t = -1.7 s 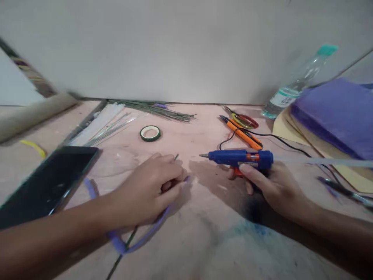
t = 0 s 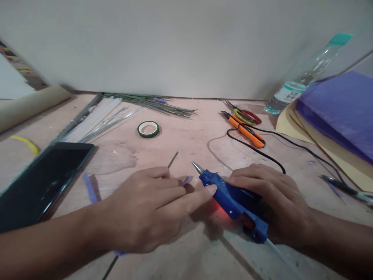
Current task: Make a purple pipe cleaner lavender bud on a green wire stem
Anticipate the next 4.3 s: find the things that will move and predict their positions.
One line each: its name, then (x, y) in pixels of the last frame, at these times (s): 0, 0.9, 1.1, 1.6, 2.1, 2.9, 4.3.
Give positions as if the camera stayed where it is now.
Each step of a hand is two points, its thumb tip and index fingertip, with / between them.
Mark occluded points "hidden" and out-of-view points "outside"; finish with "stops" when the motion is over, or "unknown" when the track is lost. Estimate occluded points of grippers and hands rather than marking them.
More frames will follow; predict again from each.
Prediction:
blue hot glue gun: (233, 204) (231, 210) (232, 211) (230, 223) (230, 239) (227, 218) (230, 233)
long purple pipe cleaner: (119, 254) (99, 202) (99, 203) (100, 205) (102, 206) (128, 257) (128, 257)
left hand: (188, 208)/(210, 191) (188, 223)/(218, 201) (189, 231)/(220, 197) (206, 238)/(216, 225) (208, 244)/(218, 240) unknown
right hand: (233, 215)/(227, 185) (239, 217)/(221, 195) (238, 208)/(223, 194) (241, 217)/(222, 205) (241, 232)/(220, 224) (234, 209)/(217, 195) (235, 217)/(215, 202)

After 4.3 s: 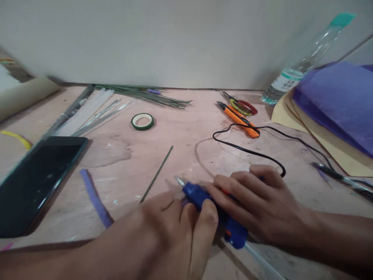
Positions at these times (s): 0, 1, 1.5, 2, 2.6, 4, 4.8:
blue hot glue gun: (220, 216) (224, 188) (224, 186) (223, 186) (236, 162) (236, 158) (236, 159)
left hand: (188, 222)/(208, 219) (160, 141)/(163, 105) (113, 110)/(96, 21) (158, 141)/(165, 76) (185, 197)/(206, 181) (176, 187)/(200, 178) (182, 186)/(201, 180)
right hand: (224, 201)/(208, 190) (222, 193)/(214, 171) (220, 194)/(214, 170) (218, 186)/(214, 171) (231, 176)/(226, 193) (229, 167)/(225, 195) (228, 168)/(224, 195)

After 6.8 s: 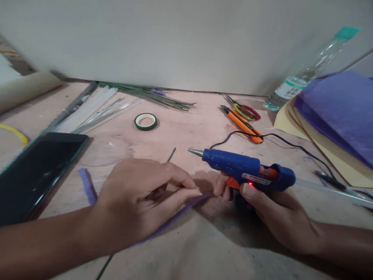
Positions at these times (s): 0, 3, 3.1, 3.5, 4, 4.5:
blue hot glue gun: (246, 170) (241, 169) (241, 169) (259, 159) (247, 145) (248, 158)
left hand: (195, 186)/(193, 193) (190, 188)/(208, 175) (191, 187)/(209, 173) (192, 192)/(180, 199) (184, 183)/(181, 190) (191, 186)/(172, 201)
right hand: (236, 182)/(223, 195) (234, 180)/(232, 207) (233, 180)/(232, 206) (244, 171)/(236, 172) (233, 158)/(232, 154) (232, 164)/(230, 164)

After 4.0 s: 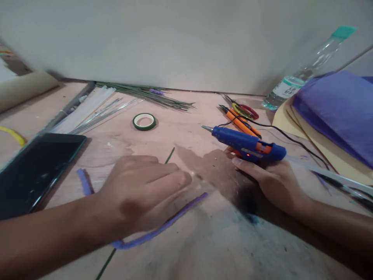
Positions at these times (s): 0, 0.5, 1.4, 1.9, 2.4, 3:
blue hot glue gun: (246, 145) (246, 158) (256, 157) (257, 155) (256, 156) (254, 160)
long purple pipe cleaner: (127, 245) (127, 245) (84, 182) stops
left hand: (183, 183)/(180, 190) (190, 186)/(171, 201) (184, 227)/(176, 237) (185, 229)/(179, 236) unknown
right hand: (232, 157)/(231, 154) (231, 164)/(228, 164) (239, 167)/(240, 170) (244, 168)/(247, 169) (246, 168)/(245, 164) (243, 165)/(253, 173)

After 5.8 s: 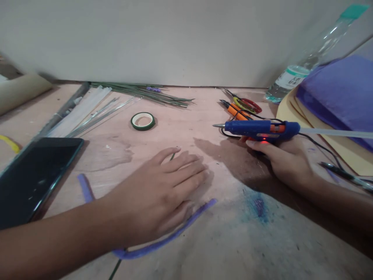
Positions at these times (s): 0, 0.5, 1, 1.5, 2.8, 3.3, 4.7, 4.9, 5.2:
blue hot glue gun: hidden (263, 131) (265, 130) (263, 143) (253, 158) (254, 170) (255, 184) (278, 158) (281, 129)
left hand: (197, 200)/(211, 178) (200, 194)/(203, 181) (197, 192)/(201, 181) (184, 182)/(189, 178) (191, 190)/(190, 190) (188, 188)/(190, 189) (193, 184)/(192, 188) (190, 184)/(194, 186) (194, 197)/(212, 170)

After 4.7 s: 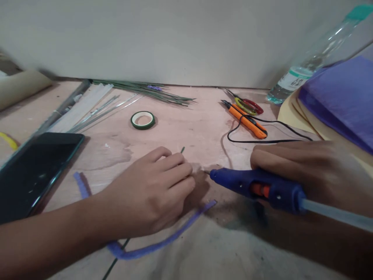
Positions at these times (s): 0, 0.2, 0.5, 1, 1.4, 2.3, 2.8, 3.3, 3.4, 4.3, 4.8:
blue hot glue gun: (255, 187) (279, 161) (282, 132) (266, 133) (264, 133) (265, 129) (264, 137) (261, 136) (261, 135) (264, 136) (265, 149)
left hand: (193, 186)/(191, 190) (190, 186)/(194, 188) (194, 199)/(212, 172) (194, 201)/(209, 172) (187, 193)/(206, 173) (183, 179)/(199, 168) (194, 188)/(196, 191) (193, 188)/(211, 174) (192, 191)/(211, 176) (189, 183)/(203, 172) (190, 189)/(205, 179)
right hand: (251, 183)/(280, 190) (267, 166)/(278, 166) (260, 142)/(261, 138) (250, 141)/(253, 141) (250, 142)/(253, 144) (248, 138)/(262, 149) (247, 144)/(251, 134) (245, 144)/(247, 141) (245, 144)/(247, 144) (247, 143)/(250, 143) (247, 151)/(249, 152)

